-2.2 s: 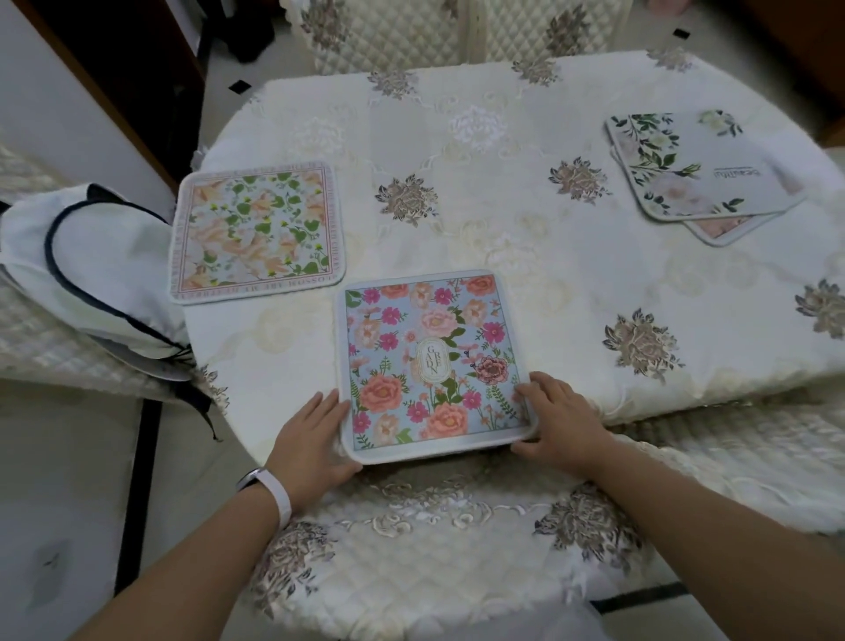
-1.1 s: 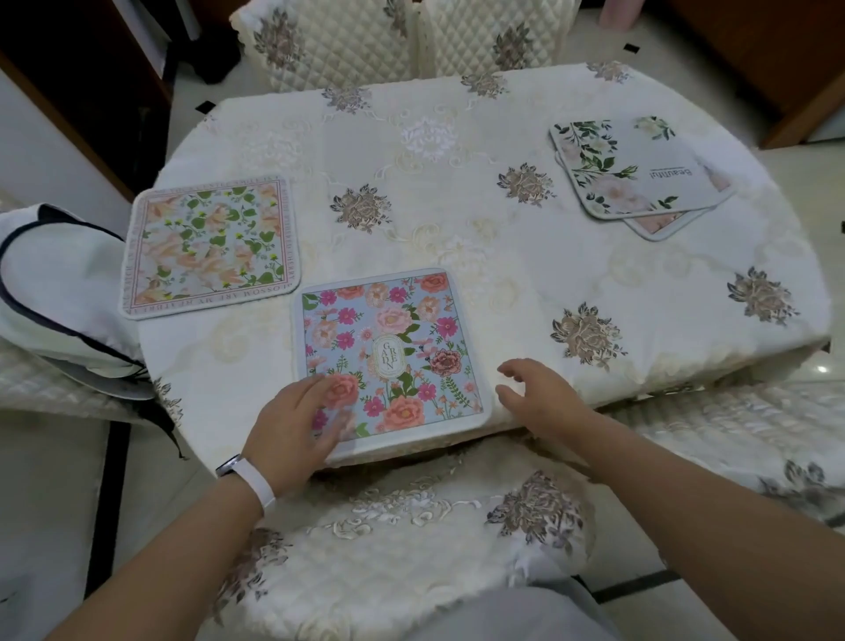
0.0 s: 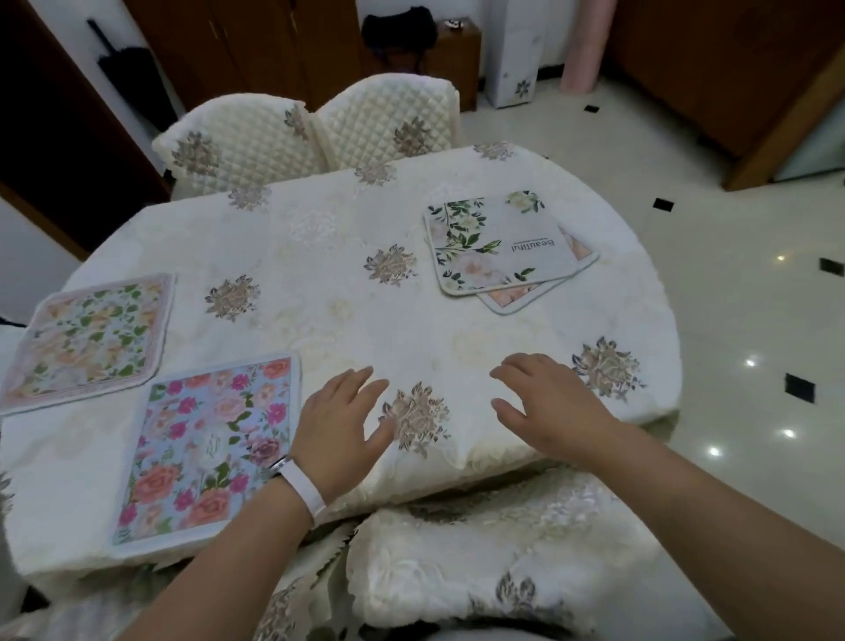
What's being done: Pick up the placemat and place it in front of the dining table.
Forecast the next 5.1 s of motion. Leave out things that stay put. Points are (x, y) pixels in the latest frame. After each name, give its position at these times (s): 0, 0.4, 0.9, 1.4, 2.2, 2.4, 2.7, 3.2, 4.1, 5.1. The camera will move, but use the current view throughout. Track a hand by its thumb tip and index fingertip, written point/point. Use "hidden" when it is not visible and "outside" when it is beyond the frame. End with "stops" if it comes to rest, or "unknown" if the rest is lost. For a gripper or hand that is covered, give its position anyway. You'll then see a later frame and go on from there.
white "Beautiful" floral placemat: (496, 241) (496, 241) (496, 241) (496, 241) (496, 241) (496, 241) (496, 241) (496, 241) (499, 239) (493, 258)
left hand: (391, 416)/(382, 387) (451, 410)/(441, 387) (656, 357)/(616, 339) (751, 279)/(705, 270) (619, 203)/(587, 211) (600, 201)/(569, 212) (608, 190)/(579, 201) (619, 180)/(590, 200) (570, 215)/(559, 227) (548, 217)/(544, 226)
right hand: (495, 398)/(493, 370) (564, 377)/(558, 351) (752, 316)/(726, 294) (839, 271)/(809, 257) (668, 173)/(649, 170) (647, 163)/(627, 163) (624, 137)/(602, 139) (593, 142)/(571, 150) (504, 177)/(487, 189) (453, 231)/(432, 242)

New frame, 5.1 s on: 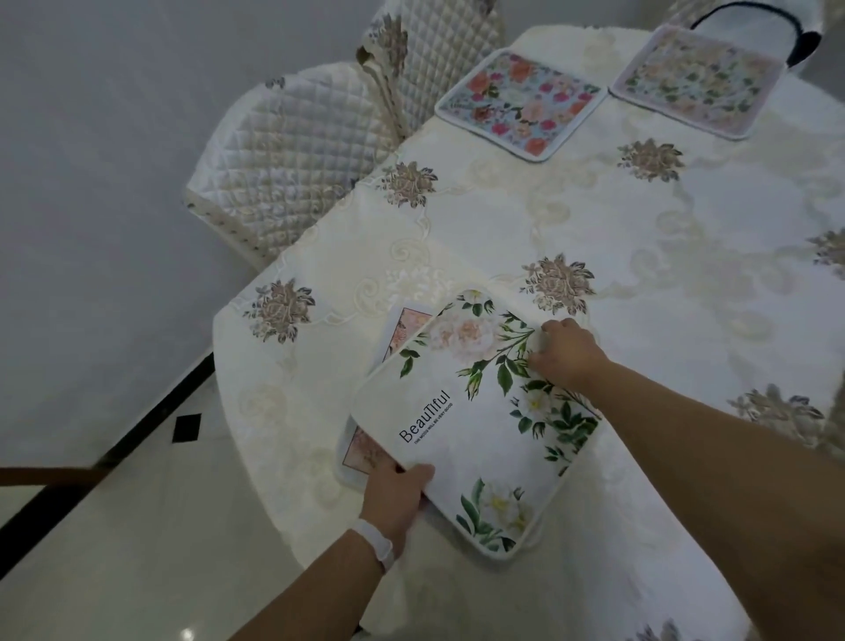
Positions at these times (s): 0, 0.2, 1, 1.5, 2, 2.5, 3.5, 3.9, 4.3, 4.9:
white "Beautiful" floral placemat: (478, 412) (476, 418) (480, 421) (529, 456) (673, 639) outside outside outside outside outside
left hand: (430, 471)/(427, 452) (433, 471)/(423, 448) (393, 445)/(387, 431) (426, 473)/(424, 457) (564, 608)/(570, 585) outside outside outside outside outside
right hand: (532, 355)/(547, 335) (534, 367)/(550, 340) (588, 419)/(586, 402) (682, 530)/(694, 516) outside unknown

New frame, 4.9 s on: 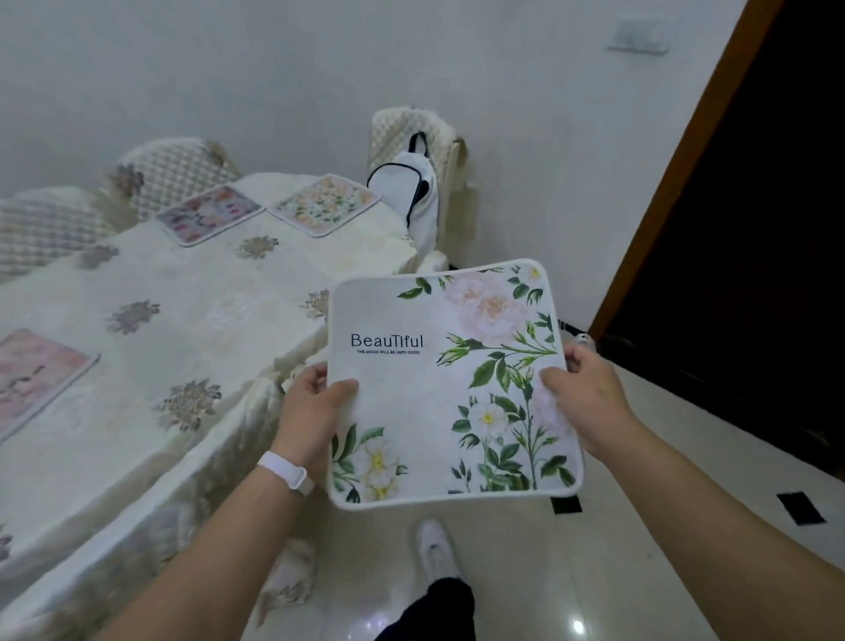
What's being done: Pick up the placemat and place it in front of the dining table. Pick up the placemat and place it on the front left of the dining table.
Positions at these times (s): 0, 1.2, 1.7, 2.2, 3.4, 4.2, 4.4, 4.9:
white "Beautiful" floral placemat: (450, 383) (309, 269) (310, 288) stops
left hand: (356, 382)/(347, 369) (253, 265)/(249, 264) (260, 292)/(257, 292) (259, 312)/(250, 310) (312, 339)/(285, 333) (291, 289)/(271, 292) (279, 270)/(261, 271) (241, 348)/(219, 354)
right hand: (545, 371)/(541, 357) (347, 222)/(341, 217) (340, 248)/(336, 243) (351, 262)/(347, 254) (368, 287)/(355, 268) (348, 261)/(341, 253) (323, 240)/(314, 238) (271, 289)/(257, 294)

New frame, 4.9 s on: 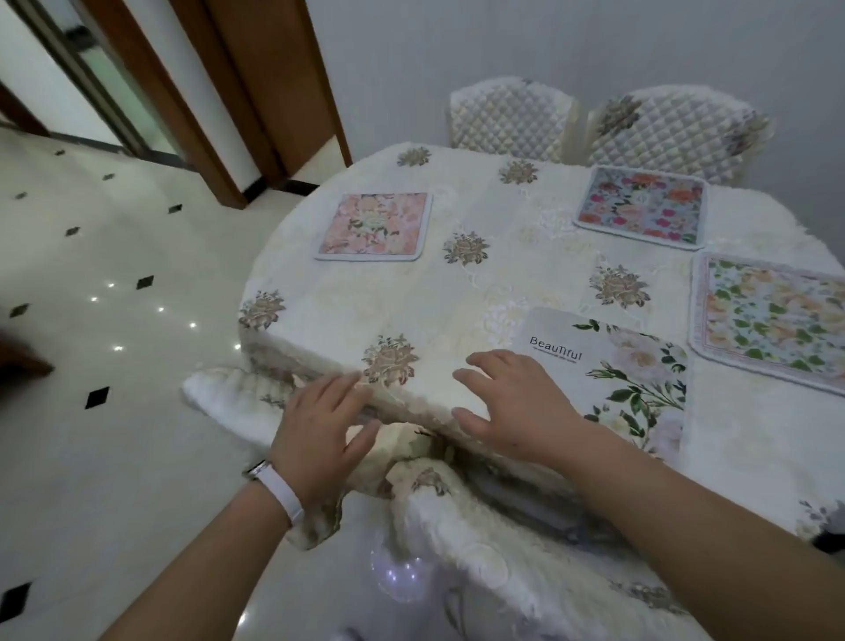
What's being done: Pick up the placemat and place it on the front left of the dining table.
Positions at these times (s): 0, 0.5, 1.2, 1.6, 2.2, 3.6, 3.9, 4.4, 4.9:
pink floral placemat: (375, 226) (375, 226) (375, 226) (375, 226) (375, 226) (375, 226) (374, 226) (385, 244) (380, 240)
left hand: (371, 423)/(368, 398) (85, 517)/(101, 487) outside outside (101, 261)/(116, 259) (265, 170)/(280, 173) (316, 175)/(331, 183) (368, 188)/(382, 187) (366, 187)/(372, 188)
right hand: (460, 410)/(466, 384) (163, 491)/(185, 452) outside/(10, 428) (54, 333)/(71, 321) (146, 254)/(163, 247) (296, 211)/(314, 216) (325, 226)/(341, 237) (354, 231)/(363, 251) (341, 235)/(350, 236)

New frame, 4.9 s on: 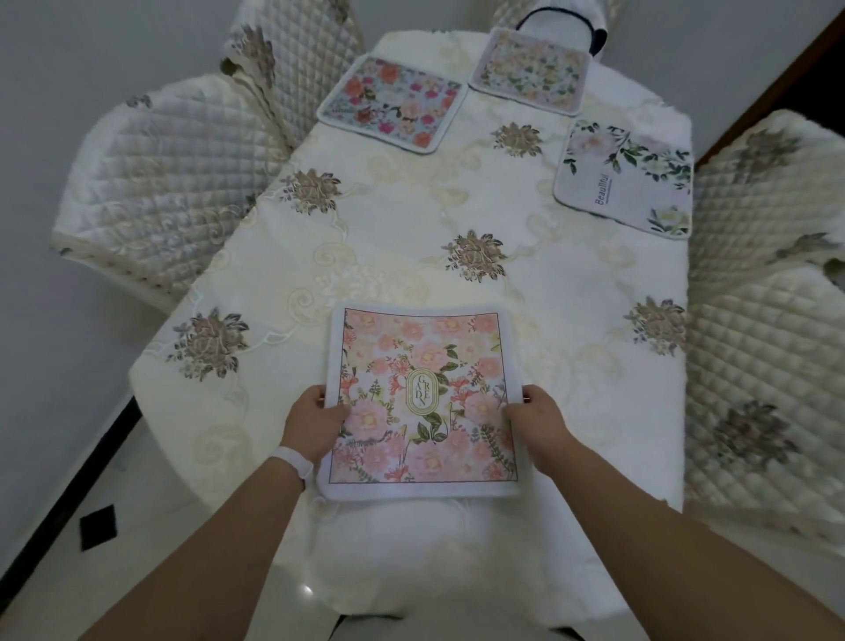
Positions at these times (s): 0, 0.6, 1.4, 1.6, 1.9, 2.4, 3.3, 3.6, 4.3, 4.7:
pink floral placemat: (421, 395) (521, 402) outside outside outside outside (774, 260) (751, 277) (669, 327) (618, 341)
left hand: (346, 407)/(343, 397) (441, 396)/(442, 384) (842, 557)/(828, 534) outside outside outside (788, 290)/(774, 287) (796, 332)/(788, 326) (696, 399)/(690, 391) (632, 405)/(621, 402)
right hand: (511, 413)/(504, 401) (627, 441)/(624, 431) outside outside outside outside outside (814, 214)/(800, 205) (720, 260)/(708, 253) (654, 276)/(641, 274)

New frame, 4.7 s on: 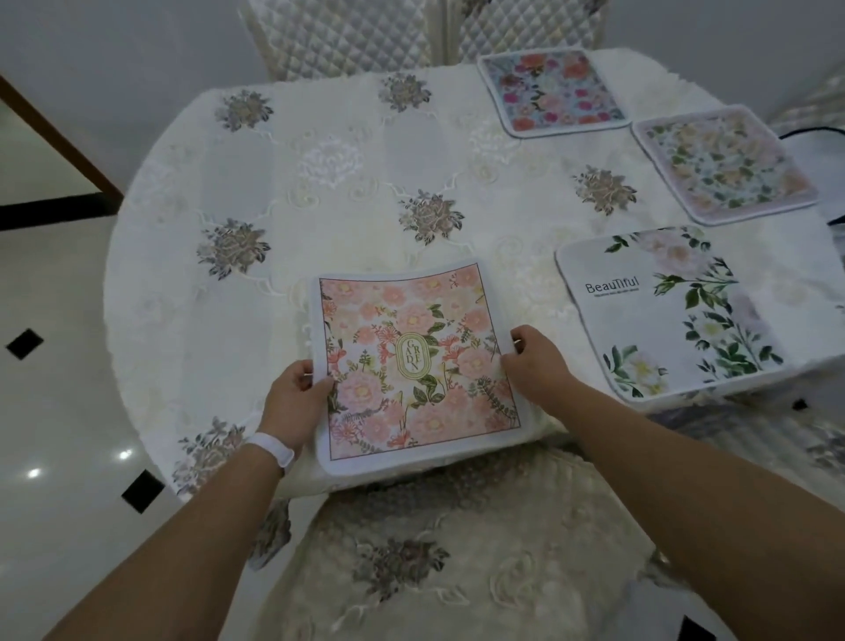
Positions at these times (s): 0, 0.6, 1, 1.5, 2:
left hand: (328, 377)/(330, 370) (348, 441)/(318, 400) (356, 480)/(324, 420) (349, 475)/(325, 419) (347, 466)/(325, 415)
right hand: (507, 354)/(504, 344) (511, 407)/(519, 380) (500, 453)/(503, 394) (504, 443)/(506, 392) (503, 442)/(503, 392)

